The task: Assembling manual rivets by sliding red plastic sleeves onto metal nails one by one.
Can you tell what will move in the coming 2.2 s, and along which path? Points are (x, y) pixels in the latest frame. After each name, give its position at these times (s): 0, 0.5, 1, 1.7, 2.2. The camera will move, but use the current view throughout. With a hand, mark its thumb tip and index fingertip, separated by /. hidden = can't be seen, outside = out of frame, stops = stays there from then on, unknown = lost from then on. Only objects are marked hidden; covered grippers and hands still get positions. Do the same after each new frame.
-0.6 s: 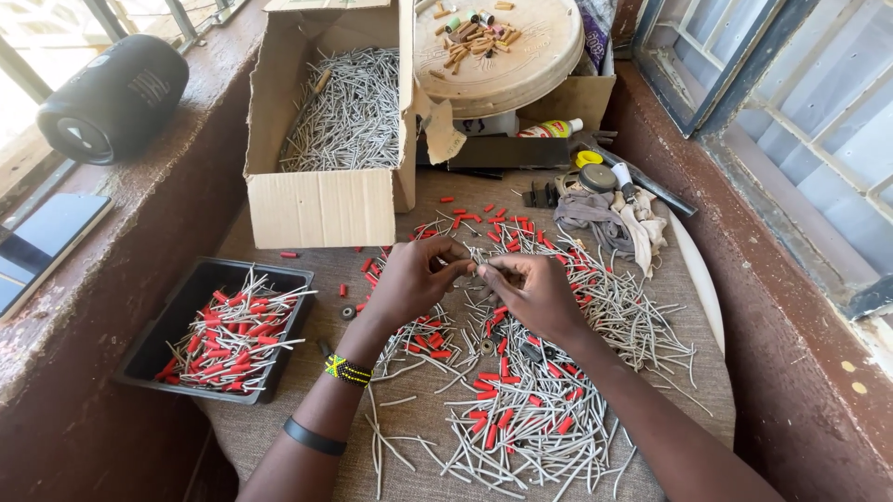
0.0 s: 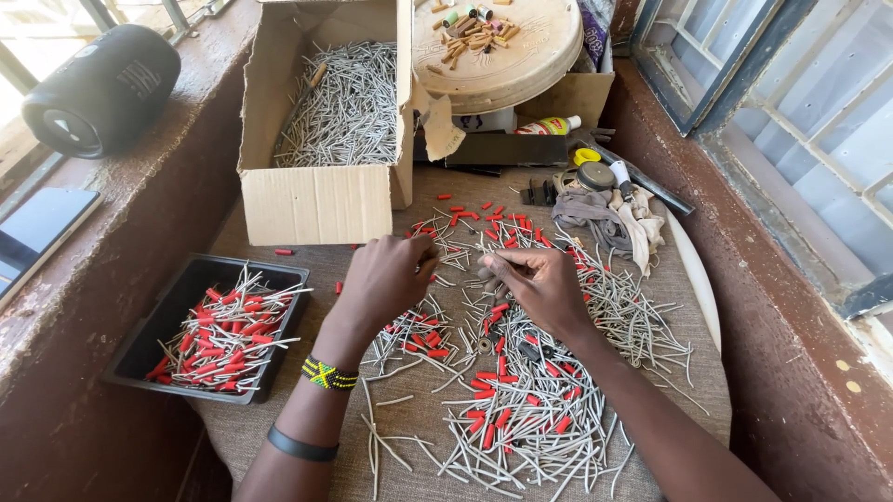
left hand: (434, 266)/(428, 264) (402, 267)/(419, 271) (418, 265)/(423, 261) (465, 265)/(470, 257) (465, 264)/(470, 256)
right hand: (491, 260)/(481, 262) (486, 273)/(480, 266) (487, 276)/(478, 270) (485, 279)/(474, 274) (493, 273)/(485, 282)

